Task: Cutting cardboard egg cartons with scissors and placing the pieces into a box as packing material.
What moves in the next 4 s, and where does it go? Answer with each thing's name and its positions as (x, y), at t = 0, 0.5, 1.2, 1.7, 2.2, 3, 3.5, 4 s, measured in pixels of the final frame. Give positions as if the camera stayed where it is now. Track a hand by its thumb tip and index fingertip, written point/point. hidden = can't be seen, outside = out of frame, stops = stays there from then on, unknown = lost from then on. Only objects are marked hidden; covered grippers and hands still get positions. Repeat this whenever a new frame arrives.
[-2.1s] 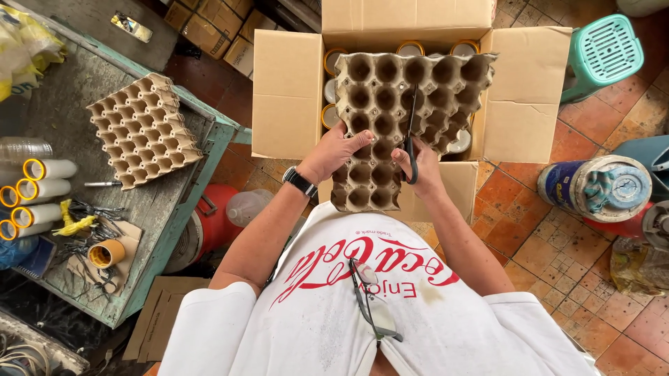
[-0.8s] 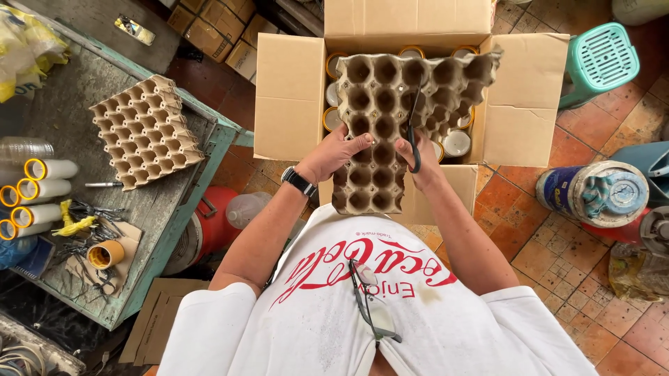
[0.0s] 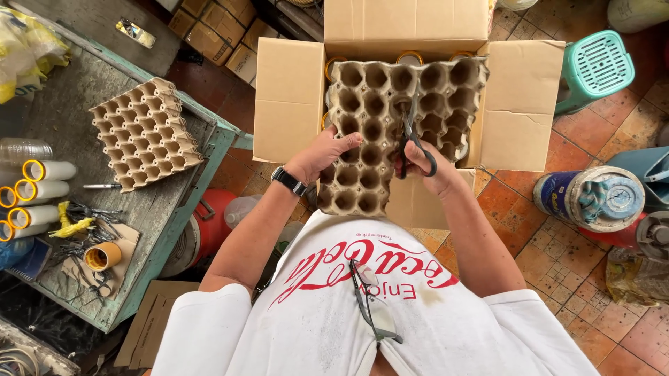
black-handled scissors: (410, 136) (414, 129) (415, 123) (415, 131) (422, 131) hidden hidden (424, 177)
cardboard egg carton: (387, 123) (390, 128) (389, 124) (386, 123) (398, 111) (442, 129) (426, 131) (384, 70)
left hand: (362, 134)/(352, 129) (378, 136)/(362, 129) (381, 134)/(370, 120) (373, 136)/(363, 120) (366, 133)/(359, 108) (343, 144)/(381, 171) (338, 161)/(369, 161) (318, 117)/(355, 106)
right hand: (406, 141)/(398, 159) (394, 139)/(405, 151) (390, 132)/(404, 145) (400, 140)/(407, 155) (399, 146)/(413, 140) (400, 156)/(420, 139) (403, 175)/(420, 148) (403, 199)/(410, 164)

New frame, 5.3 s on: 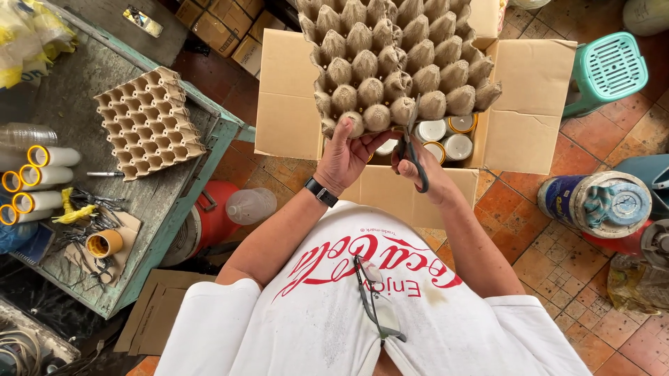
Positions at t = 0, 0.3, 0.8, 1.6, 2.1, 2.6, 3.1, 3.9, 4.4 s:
black-handled scissors: (409, 148) (410, 144) (414, 143) (404, 166) (419, 157) (410, 158) (413, 159) (407, 159) (414, 154)
cardboard egg carton: (385, 63) (384, 64) (384, 65) (371, 67) (386, 72) (375, 77) (377, 75) (372, 87) (370, 84)
left hand: (349, 120)/(371, 112) (346, 120)/(367, 114) (352, 123)/(368, 114) (357, 125)/(367, 114) (372, 128)/(382, 132) (369, 135)/(378, 137) (373, 136)/(380, 137) (370, 141)/(377, 143) (371, 141)/(374, 143)
right hand: (392, 160)/(390, 157) (394, 164)/(399, 166) (393, 164)/(398, 163) (377, 170)/(387, 171) (390, 167)/(388, 163) (385, 170)/(388, 175) (384, 166)/(388, 173) (382, 162)/(386, 175) (383, 155)/(386, 165)

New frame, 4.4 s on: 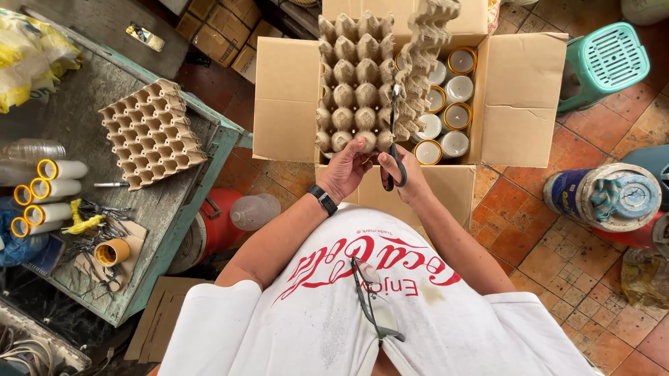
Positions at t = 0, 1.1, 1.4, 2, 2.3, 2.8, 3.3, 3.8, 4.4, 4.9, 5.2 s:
black-handled scissors: (393, 144) (483, 116) (461, 111) (440, 87) (428, 101) stops
cardboard egg carton: (362, 84) (318, 99) (316, 101) (311, 105) (308, 108) (291, 111) (285, 104) (294, 101) (308, 100) (314, 92) (327, 91)
cardboard egg carton piece: (420, 69) (424, 70) (424, 70) (424, 70) (424, 73) (455, 52) (458, 88) (438, 103) (414, 113) (405, 125) (414, 125)
left hand: (366, 139)/(369, 141) (324, 159)/(318, 148) (320, 162)/(314, 150) (320, 168)/(314, 153) (317, 172)/(311, 158) (303, 177)/(298, 159) (300, 172)/(293, 156) (305, 169)/(300, 153) (315, 166)/(310, 153) (329, 149)/(323, 143) (340, 139)/(335, 136)
right hand: (378, 152)/(383, 163) (459, 140)/(484, 122) (457, 142)/(474, 126) (448, 105)/(461, 97) (434, 83)/(446, 90) (472, 60)/(473, 65) (459, 128)/(464, 129) (426, 144)/(437, 142) (407, 168)/(424, 157) (394, 144)/(415, 129) (411, 133)/(422, 121)

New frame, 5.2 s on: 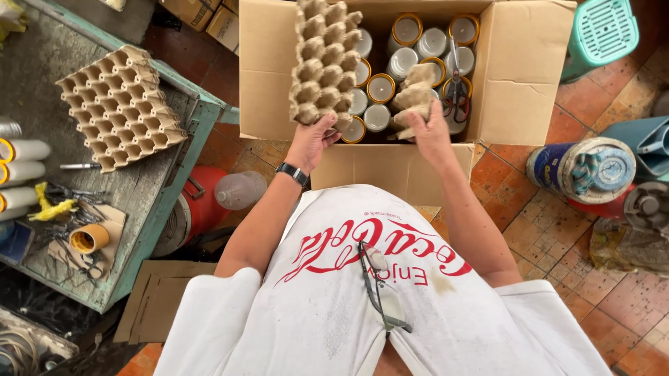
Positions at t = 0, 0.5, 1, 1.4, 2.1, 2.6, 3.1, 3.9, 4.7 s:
black-handled scissors: (456, 84) (456, 84) (456, 84) (456, 84) (458, 82) (460, 69) (460, 99) (419, 129) (414, 138)
cardboard egg carton piece: (414, 100) (424, 98) (460, 99) (401, 117) (301, 74) (312, 84) (330, 65) (411, 38) (407, 56)
left hand: (336, 116)/(330, 112) (337, 118)/(306, 110) (299, 143)/(277, 111) (326, 114)/(333, 93) (255, 118)/(240, 102) (269, 123)/(251, 105) (287, 107)/(270, 90) (348, 89)/(324, 59) (343, 93)/(335, 77)
right hand: (411, 110)/(423, 96) (433, 105)/(440, 88) (527, 129)/(525, 94) (489, 141)/(459, 128) (463, 111)/(467, 101) (446, 109)/(464, 95) (448, 125)/(449, 105) (400, 155)/(401, 127) (396, 153)/(402, 145)

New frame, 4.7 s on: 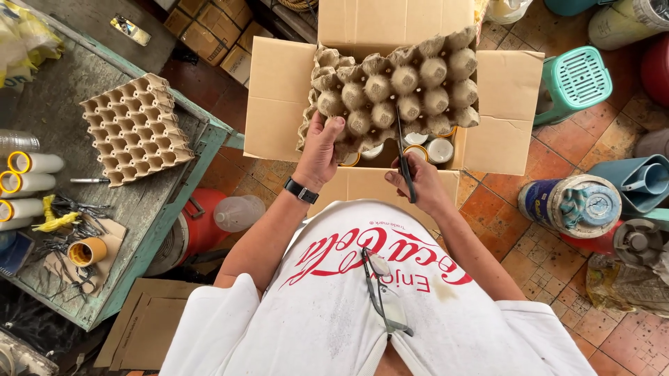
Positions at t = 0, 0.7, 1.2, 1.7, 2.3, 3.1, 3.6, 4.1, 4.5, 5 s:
black-handled scissors: (402, 159) (403, 157) (402, 153) (399, 160) (400, 163) (399, 163) (402, 170) (394, 167) (394, 174) (396, 173)
cardboard egg carton piece: (397, 90) (400, 104) (402, 101) (399, 113) (396, 118) (399, 120) (408, 129) (392, 127) (393, 131) (393, 139)
left hand: (341, 119)/(334, 106) (347, 125)/(344, 120) (346, 131)/(341, 124) (349, 137)/(341, 127) (352, 136)/(342, 124) (358, 136)/(347, 119) (363, 143)/(354, 120) (353, 141)/(343, 123) (376, 150)/(354, 95) (375, 148)/(354, 125)
right hand: (387, 174)/(393, 167) (387, 170)/(396, 167) (380, 170)/(393, 160) (383, 175)/(391, 169) (382, 179)/(392, 170) (379, 175)/(387, 170) (382, 179)/(387, 186) (376, 179)/(385, 179) (378, 186)/(388, 182) (379, 192)/(396, 193)

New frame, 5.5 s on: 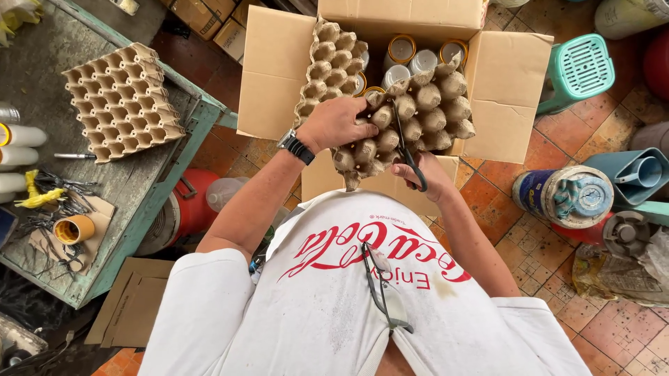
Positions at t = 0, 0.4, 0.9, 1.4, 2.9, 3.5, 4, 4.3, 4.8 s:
black-handled scissors: (403, 149) (403, 161) (403, 160) (405, 150) (403, 163) (406, 147) stops
cardboard egg carton piece: (403, 121) (399, 131) (406, 129) (408, 125) (390, 88) (406, 100) (394, 97) (399, 104) (390, 95)
left hand: (383, 127)/(363, 119) (379, 137)/(370, 128) (382, 137)/(380, 124) (384, 138)/(385, 127) (364, 104)/(372, 95) (378, 114)/(387, 109) (377, 114)/(385, 110) (377, 119)/(385, 117) (379, 110)/(383, 111)
right hand: (388, 169)/(404, 182) (384, 177)/(389, 175) (384, 173)/(402, 190) (394, 164)/(396, 166) (394, 184)/(392, 175) (396, 159)/(390, 159) (386, 164)/(393, 168) (387, 160)/(386, 163) (391, 157)/(393, 165)

